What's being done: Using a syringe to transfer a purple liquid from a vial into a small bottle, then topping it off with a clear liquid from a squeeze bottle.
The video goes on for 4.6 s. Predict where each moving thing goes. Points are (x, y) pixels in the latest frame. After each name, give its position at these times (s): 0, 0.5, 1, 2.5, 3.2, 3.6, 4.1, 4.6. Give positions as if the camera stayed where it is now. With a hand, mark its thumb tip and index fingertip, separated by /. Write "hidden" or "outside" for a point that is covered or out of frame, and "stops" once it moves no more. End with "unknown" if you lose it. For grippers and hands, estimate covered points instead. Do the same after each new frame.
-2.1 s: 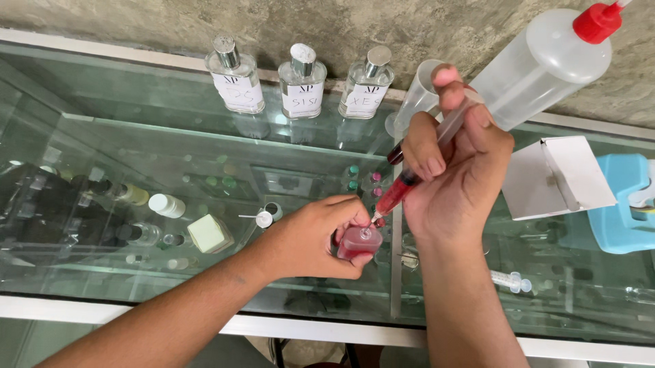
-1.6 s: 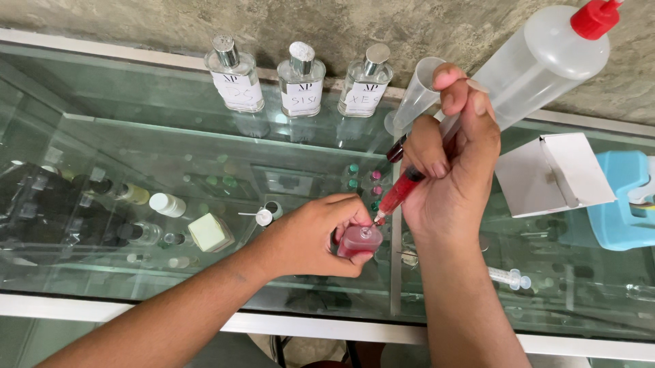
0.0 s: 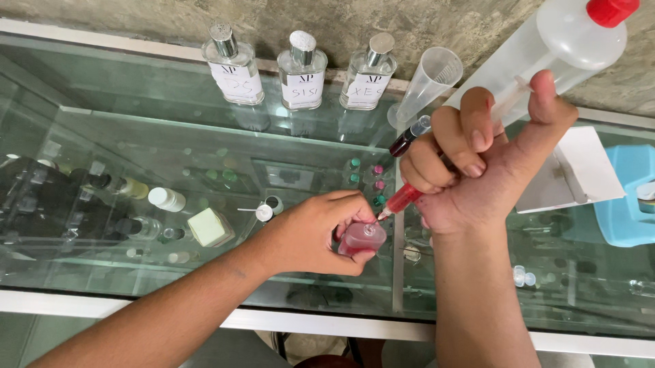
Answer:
clear plastic syringe with needle: (440, 167) (442, 164) (438, 166) (388, 167) (395, 157) (397, 157) (407, 150) (410, 153)
right hand: (541, 88)/(476, 150) (515, 101)/(485, 125) (488, 116)/(484, 115) (422, 139)/(383, 123) (405, 111)/(401, 134) (415, 103)/(399, 130) (434, 95)/(406, 112) (440, 104)/(413, 113)

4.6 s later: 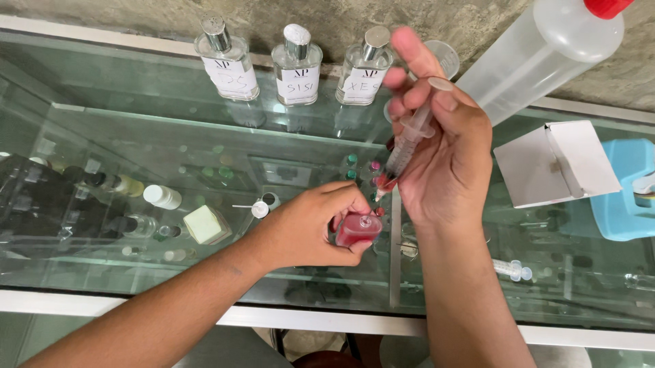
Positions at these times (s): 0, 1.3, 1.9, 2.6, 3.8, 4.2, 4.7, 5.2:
clear plastic syringe with needle: (405, 147) (408, 152) (413, 158) (424, 164) (422, 166) (414, 165) (428, 171) (434, 165)
right hand: (435, 98)/(408, 107) (447, 97)/(417, 80) (464, 92)/(444, 105) (498, 88)/(468, 108) (508, 83)/(472, 114) (543, 83)/(446, 102) (549, 84)/(478, 158) (520, 98)/(482, 139)

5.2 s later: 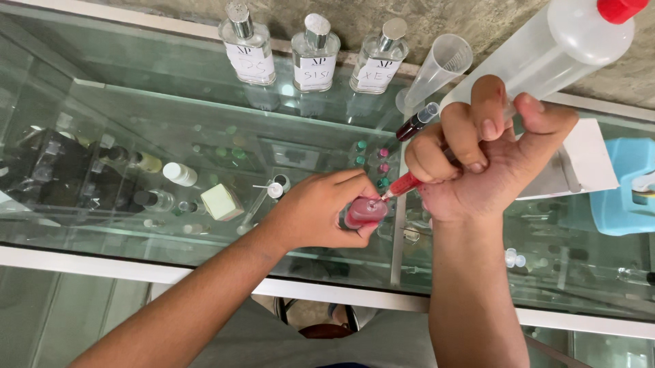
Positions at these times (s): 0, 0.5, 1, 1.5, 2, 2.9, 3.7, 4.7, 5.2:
clear plastic syringe with needle: (442, 158) (441, 155) (443, 159) (439, 168) (439, 170) (544, 293) (487, 276) stops
translucent squeeze bottle with red cap: (542, 59) (542, 59) (542, 59) (542, 59) (542, 59) (542, 59) (542, 59) (529, 70) outside
left hand: (367, 227)/(364, 205) (368, 225)/(366, 203) (368, 227)/(365, 203) (368, 227)/(366, 204) (367, 228)/(364, 208) (368, 231)/(369, 210) (369, 237)/(367, 218) (365, 239)/(372, 215) (372, 239)/(380, 214)
right hand: (524, 103)/(488, 137) (505, 117)/(489, 126) (487, 126)/(494, 118) (482, 132)/(508, 98) (483, 112)/(523, 113) (555, 314)/(617, 332) (502, 295)/(509, 306) (495, 80)/(552, 40) (610, 45)/outside

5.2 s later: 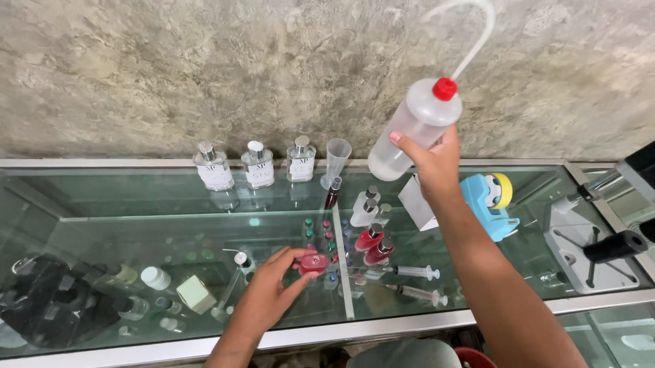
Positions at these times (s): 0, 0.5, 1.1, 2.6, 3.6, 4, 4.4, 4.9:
small frosted bottle of red-purple liquid: (313, 265) (299, 261) (299, 268) (297, 240) (299, 235) stops
translucent squeeze bottle with red cap: (413, 131) (469, 256) (401, 314) (386, 265) (391, 264) stops
left hand: (315, 275)/(318, 257) (302, 268)/(307, 250) (302, 277)/(305, 255) (298, 243)/(300, 225) (300, 239)/(302, 219) (299, 238)/(302, 218) stops
right hand: (394, 135)/(424, 107) (441, 283)/(448, 238) (383, 347)/(404, 281) (373, 296)/(380, 238) (379, 295)/(387, 239) (379, 295)/(389, 239) stops

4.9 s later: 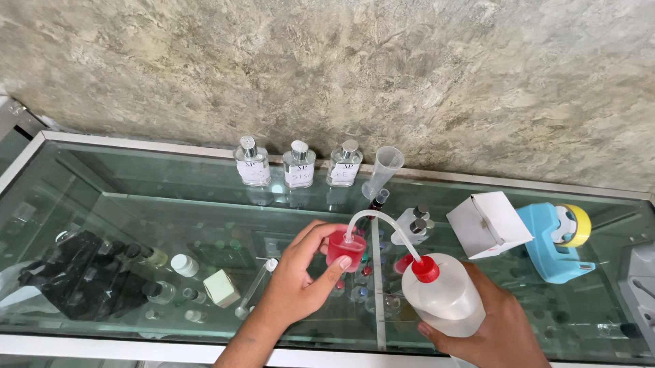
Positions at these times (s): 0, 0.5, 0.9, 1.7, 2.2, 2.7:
small frosted bottle of red-purple liquid: (346, 250) (345, 252) (348, 254) (352, 255) (346, 282) (343, 280)
translucent squeeze bottle with red cap: (444, 296) (446, 298) (448, 299) (462, 312) (549, 285) (501, 149)
left hand: (348, 257)/(352, 232) (347, 259)/(350, 234) (348, 262)/(354, 236) (354, 264)/(361, 238) (349, 293)/(353, 271) (346, 288)/(349, 268)
right hand: (422, 330)/(444, 265) (425, 332)/(446, 269) (426, 333)/(450, 268) (436, 343)/(465, 277) (517, 302)/(538, 230) (481, 140)/(515, 117)

